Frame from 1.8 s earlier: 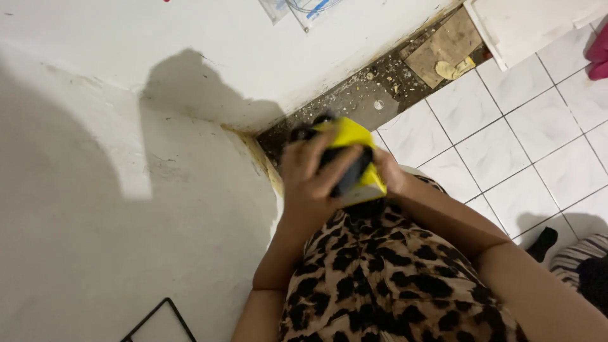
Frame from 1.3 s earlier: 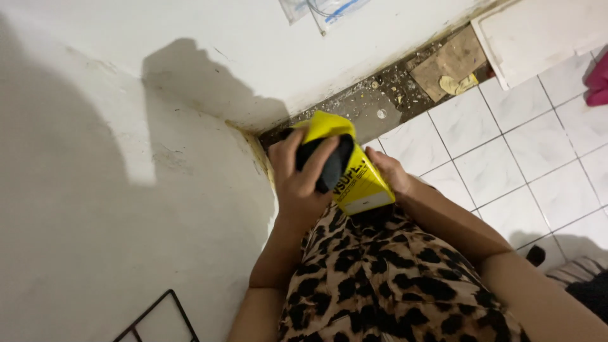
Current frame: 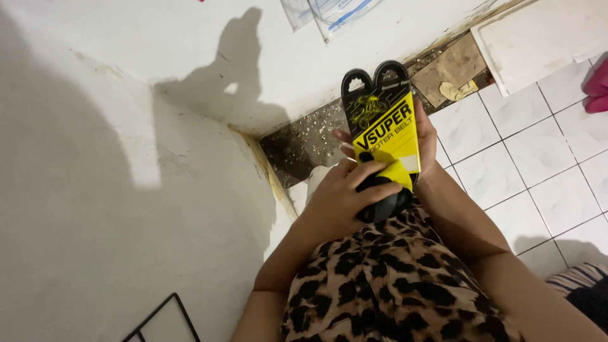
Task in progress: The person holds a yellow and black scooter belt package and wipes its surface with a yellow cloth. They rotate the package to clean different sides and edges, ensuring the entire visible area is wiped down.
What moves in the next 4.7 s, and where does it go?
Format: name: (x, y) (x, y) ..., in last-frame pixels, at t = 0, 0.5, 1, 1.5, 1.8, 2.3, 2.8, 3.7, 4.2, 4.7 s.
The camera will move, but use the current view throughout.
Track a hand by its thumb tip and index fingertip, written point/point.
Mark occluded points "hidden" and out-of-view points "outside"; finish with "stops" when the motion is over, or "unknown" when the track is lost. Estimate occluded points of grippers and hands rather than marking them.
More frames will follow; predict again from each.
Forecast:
yellow and black scooter belt package: (384, 130) (387, 129) (383, 134) (375, 137) (374, 172) (367, 141) (388, 137) (372, 165) (389, 140) (374, 165)
yellow and dark gray cloth: (387, 187) (388, 194) (379, 181) (385, 180) (348, 147) (388, 173) (388, 185) (324, 151) (370, 204) (329, 159)
left hand: (381, 202)/(407, 181) (378, 224)/(402, 191) (377, 199)/(400, 176) (388, 185)/(404, 172) (363, 161)/(359, 137) (391, 193)/(397, 164) (388, 190)/(404, 167) (341, 167)/(329, 140) (371, 224)/(387, 199) (344, 189)/(333, 144)
right hand: (424, 91)/(358, 103) (425, 101)/(362, 105) (415, 106)/(361, 110) (411, 99)/(355, 120) (389, 145)/(364, 164) (406, 134)/(371, 142) (424, 100)/(373, 108) (387, 153)/(365, 151) (409, 114)/(382, 122) (390, 144)/(359, 146)

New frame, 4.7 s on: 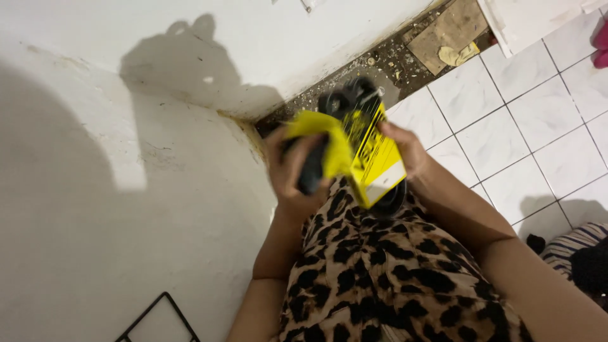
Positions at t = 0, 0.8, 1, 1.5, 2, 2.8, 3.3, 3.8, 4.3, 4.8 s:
yellow and black scooter belt package: (369, 149) (380, 114) (380, 107) (374, 97) (347, 165) (361, 120) (353, 168) (402, 112) (381, 133) (359, 168)
yellow and dark gray cloth: (316, 149) (362, 158) (368, 165) (335, 147) (279, 143) (334, 149) (310, 145) (371, 171) (356, 158) (324, 137)
left hand: (334, 180)/(320, 133) (370, 173)/(362, 141) (375, 175)/(373, 145) (344, 162)/(332, 131) (289, 165)/(264, 127) (344, 171)/(331, 134) (321, 171)/(300, 132) (382, 193)/(374, 156) (371, 179)/(360, 139) (333, 147)/(317, 122)
right hand: (384, 126)/(352, 130) (398, 79)/(355, 84) (400, 76)/(366, 80) (390, 82)/(376, 87) (351, 147)/(336, 139) (359, 80)/(368, 72) (340, 124)/(330, 130) (422, 101)/(376, 89) (374, 114)/(350, 115) (376, 142)/(370, 135)

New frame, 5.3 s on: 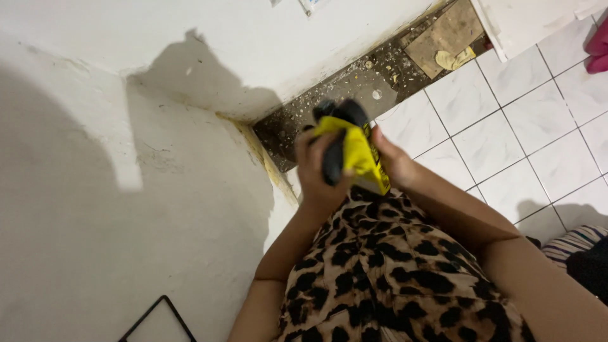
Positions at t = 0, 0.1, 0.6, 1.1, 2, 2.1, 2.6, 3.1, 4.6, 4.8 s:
yellow and black scooter belt package: (365, 154) (356, 169) (366, 129) (370, 130) (373, 130) (372, 131) (382, 132) (392, 125) (385, 88) (389, 78)
yellow and dark gray cloth: (339, 147) (321, 143) (376, 165) (370, 158) (377, 164) (379, 164) (367, 156) (363, 156) (371, 156) (372, 158)
left hand: (356, 168)/(335, 132) (330, 151)/(313, 126) (385, 181)/(374, 147) (380, 178)/(368, 138) (384, 171)/(376, 144) (382, 170)/(379, 146) (369, 162)/(368, 142) (366, 159)/(363, 139) (370, 161)/(366, 140) (373, 167)/(368, 142)
right hand: (379, 122)/(340, 131) (366, 143)/(336, 163) (397, 94)/(341, 109) (396, 88)/(344, 105) (398, 84)/(348, 99) (394, 94)/(350, 106) (411, 87)/(358, 95) (419, 92)/(360, 101) (434, 48)/(374, 40) (440, 42)/(386, 27)

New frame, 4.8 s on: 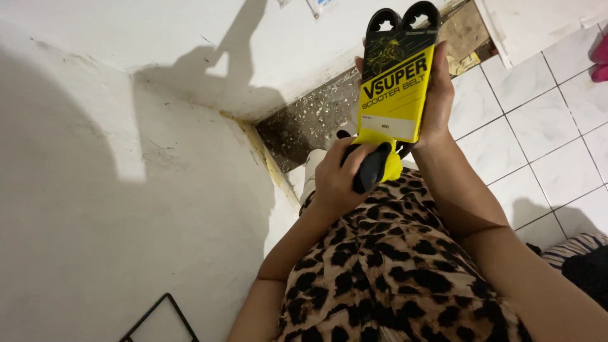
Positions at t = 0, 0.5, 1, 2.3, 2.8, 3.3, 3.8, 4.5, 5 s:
yellow and black scooter belt package: (394, 82) (367, 121) (380, 89) (354, 132) (356, 157) (365, 154) (365, 153) (370, 145) (357, 173)
yellow and dark gray cloth: (375, 161) (365, 166) (388, 173) (356, 156) (339, 156) (326, 137) (316, 130) (341, 141) (332, 143)
left hand: (377, 170)/(372, 144) (374, 171)/(364, 144) (393, 185)/(387, 155) (369, 168)/(351, 131) (354, 165)/(335, 135) (332, 141)/(317, 122) (322, 136)/(305, 115) (362, 164)/(349, 121) (344, 169)/(329, 124)
right hand: (446, 46)/(392, 31) (399, 70)/(352, 88) (425, 49)/(376, 46) (378, 108)/(333, 112) (360, 130)/(322, 134) (377, 120)/(345, 120) (385, 113)/(347, 120) (395, 111)/(364, 109) (368, 127)/(346, 152)

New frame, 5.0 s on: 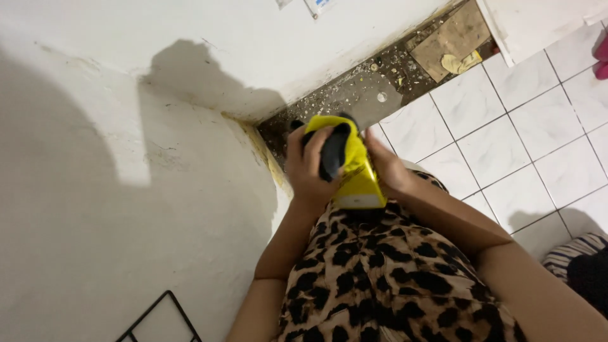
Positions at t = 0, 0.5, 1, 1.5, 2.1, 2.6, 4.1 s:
yellow and black scooter belt package: (357, 175) (362, 170) (362, 167) (363, 157) (320, 133) (330, 139) (335, 160)
yellow and dark gray cloth: (333, 144) (337, 141) (340, 127) (358, 109) (337, 118) (328, 128) (331, 121)
left hand: (344, 170)/(329, 126) (348, 154)/(318, 121) (353, 163)/(338, 138) (347, 143)/(330, 120) (328, 133)/(301, 116) (298, 133)/(326, 116) (297, 141)/(316, 124)
right hand: (368, 129)/(346, 153) (381, 118)/(354, 122) (334, 172)/(351, 93) (368, 123)/(369, 78) (322, 169)/(337, 111) (335, 170)/(334, 109) (360, 171)/(330, 130)

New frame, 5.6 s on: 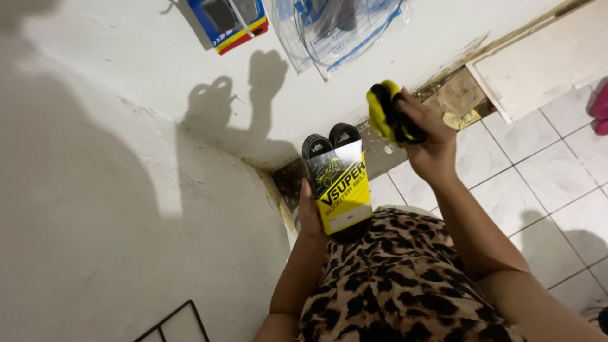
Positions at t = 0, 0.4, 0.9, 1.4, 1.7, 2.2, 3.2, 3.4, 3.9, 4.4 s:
yellow and black scooter belt package: (340, 184) (335, 185) (351, 184) (349, 196) (327, 175) (322, 172) (332, 184) (335, 184) (314, 176) (302, 174)
yellow and dark gray cloth: (392, 114) (419, 111) (386, 145) (380, 167) (351, 222) (353, 222) (390, 163) (390, 161) (389, 174) (356, 183)
left hand: (299, 183)/(326, 171) (303, 177)/(346, 158) (334, 185)/(329, 166) (333, 195)/(333, 176) (315, 183)/(307, 165) (305, 175)/(307, 164) (332, 197)/(332, 190) (330, 194)/(337, 200) (306, 192)/(313, 177) (310, 187)/(301, 179)
right hand: (394, 126)/(397, 102) (414, 137)/(433, 99) (405, 181)/(391, 146) (398, 212)/(375, 174) (371, 247)/(350, 229) (388, 241)/(358, 221) (414, 183)/(397, 158) (401, 181)/(394, 159) (380, 194)/(391, 185) (360, 213)/(356, 194)

